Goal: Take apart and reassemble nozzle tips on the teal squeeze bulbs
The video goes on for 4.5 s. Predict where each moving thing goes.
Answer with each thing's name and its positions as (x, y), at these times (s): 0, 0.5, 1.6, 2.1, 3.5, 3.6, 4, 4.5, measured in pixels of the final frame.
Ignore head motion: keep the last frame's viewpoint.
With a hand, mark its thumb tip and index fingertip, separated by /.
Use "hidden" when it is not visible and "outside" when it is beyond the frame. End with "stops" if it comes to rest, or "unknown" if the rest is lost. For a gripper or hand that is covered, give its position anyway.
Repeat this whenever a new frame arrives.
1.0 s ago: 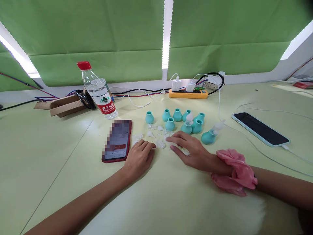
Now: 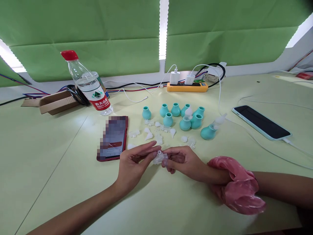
teal squeeze bulb: (168, 120) (168, 120) (168, 120) (168, 120) (168, 120) (168, 120) (163, 127) (185, 140)
clear plastic nozzle tube: (160, 159) (161, 158) (163, 156) (164, 156) (156, 159) (154, 157) (152, 150) (163, 135)
left hand: (157, 155)/(157, 144) (158, 156)/(159, 147) (156, 164)/(165, 148) (155, 170)/(159, 145) (164, 165)/(155, 160) (163, 163)/(154, 158) (157, 155)/(157, 147) (170, 148)/(171, 135)
right hand: (163, 164)/(158, 159) (163, 165)/(159, 158) (165, 159)/(162, 156) (166, 158)/(163, 157) (170, 129)/(168, 111) (167, 127)/(165, 112) (163, 130)/(164, 124) (181, 151)/(176, 138)

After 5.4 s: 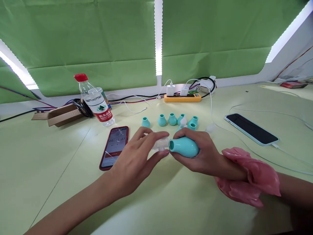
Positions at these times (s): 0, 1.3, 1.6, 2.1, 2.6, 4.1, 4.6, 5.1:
teal squeeze bulb: (185, 147) (188, 152) (187, 155) (188, 164) (190, 172) (162, 169) (159, 180) (160, 174)
clear plastic nozzle tube: (161, 144) (164, 153) (166, 159) (165, 168) (164, 153) (166, 158) (170, 171) (171, 162)
left hand: (164, 151)/(170, 135) (167, 159)/(169, 153) (168, 167)/(173, 161) (171, 174)/(175, 155) (168, 156)/(173, 146) (173, 162)/(172, 159) (174, 178)/(172, 170) (175, 172)/(174, 158)
right hand: (173, 151)/(175, 144) (175, 160)/(178, 154) (175, 170)/(177, 164) (173, 186)/(174, 173) (174, 168)/(169, 187) (244, 99)/(246, 97) (151, 145)/(149, 139) (151, 137)/(149, 133)

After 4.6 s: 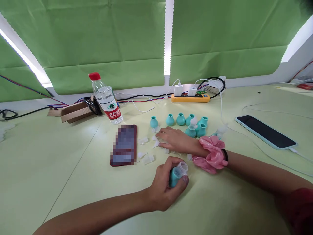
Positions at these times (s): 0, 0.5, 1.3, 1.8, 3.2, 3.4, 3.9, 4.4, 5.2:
teal squeeze bulb: (175, 177) (174, 171) (172, 168) (172, 166) stops
clear plastic nozzle tube: (182, 170) (182, 161) (178, 159) (179, 157) (174, 153) (178, 156) (172, 152) (175, 154) (173, 159)
white nozzle tip: hidden hidden hidden hidden hidden hidden (173, 136) (178, 146) (176, 153)
left hand: (187, 176)/(184, 169) (187, 171)/(185, 157) (183, 165)/(181, 158) (183, 163)/(181, 155) (178, 159)/(177, 154) (181, 162)/(180, 157) (174, 156)/(175, 152) (178, 159)/(180, 155) (178, 162)/(176, 150)
right hand: (160, 143)/(158, 137) (160, 135)/(157, 132) (164, 125)/(160, 120) (166, 139)/(163, 141) (155, 129)/(151, 120) (157, 134)/(149, 131) (173, 140)/(171, 136) (180, 149)/(177, 148) (176, 152)/(180, 155)

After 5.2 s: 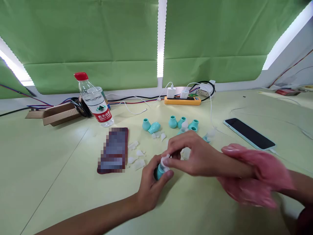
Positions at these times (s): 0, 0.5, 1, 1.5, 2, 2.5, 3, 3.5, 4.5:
teal squeeze bulb: (161, 171) (162, 119) stops
clear plastic nozzle tube: (164, 165) (162, 112) stops
white nozzle tip: (165, 161) (162, 106) stops
left hand: (169, 168)/(167, 155) (169, 173)/(175, 156) (162, 166)/(172, 157) (161, 155)/(163, 149) (164, 157)/(161, 147) (167, 159)/(162, 150) (167, 159)/(164, 151) (166, 160)/(169, 151) (167, 161)/(171, 153)
right hand: (166, 159)/(169, 162) (161, 104)/(164, 106) (173, 147)/(172, 147) (168, 152)/(168, 148) (167, 159)/(166, 154) (168, 160)/(168, 157) (169, 159)/(169, 156) (169, 157)/(170, 156) (168, 157)/(171, 160)

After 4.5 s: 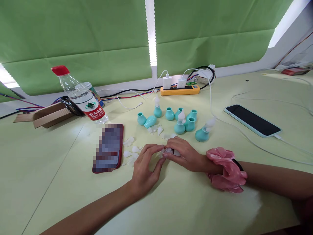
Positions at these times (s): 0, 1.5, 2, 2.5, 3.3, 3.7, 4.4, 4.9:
teal squeeze bulb: (151, 121) (151, 121) (151, 121) (151, 121) (150, 125) (161, 129) (177, 149) (170, 141)
clear plastic nozzle tube: (167, 152) (162, 153) (162, 152) (163, 151) (151, 154) (123, 143) (133, 154) (141, 147)
left hand: (163, 158)/(165, 149) (166, 158)/(162, 151) (166, 158)/(163, 148) (165, 157)/(163, 149) (156, 157)/(153, 150) (135, 149)/(127, 137) (144, 155)/(145, 144) (150, 154)/(152, 142)
right hand: (163, 153)/(168, 155) (167, 153)/(160, 149) (167, 153)/(160, 147) (167, 153)/(161, 147) (150, 129)/(148, 122) (156, 136)/(153, 124) (162, 156)/(163, 145) (155, 156)/(154, 142)

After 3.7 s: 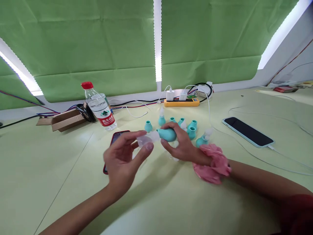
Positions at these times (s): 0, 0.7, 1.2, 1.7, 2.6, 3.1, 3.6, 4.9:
teal squeeze bulb: (167, 134) (181, 149) (174, 144) (174, 151) (176, 162) (178, 164) (179, 164) (138, 135)
clear plastic nozzle tube: (148, 138) (156, 146) (156, 145) (158, 150) (165, 154) (167, 156) (167, 155) (135, 128)
white nozzle tip: hidden hidden hidden hidden (159, 148) (163, 150) (162, 150) (134, 124)
left hand: (151, 146)/(146, 137) (158, 150)/(158, 142) (161, 152)/(162, 142) (146, 146)/(148, 147) (162, 144)/(163, 146) (162, 145)/(158, 151) (163, 146)/(164, 150) (136, 126)/(135, 122)
right hand: (163, 140)/(162, 129) (170, 153)/(171, 144) (163, 155)/(163, 144) (163, 157)/(165, 154) (169, 159)/(169, 160) (169, 160)/(170, 162) (170, 158)/(171, 163) (167, 174)/(165, 174)

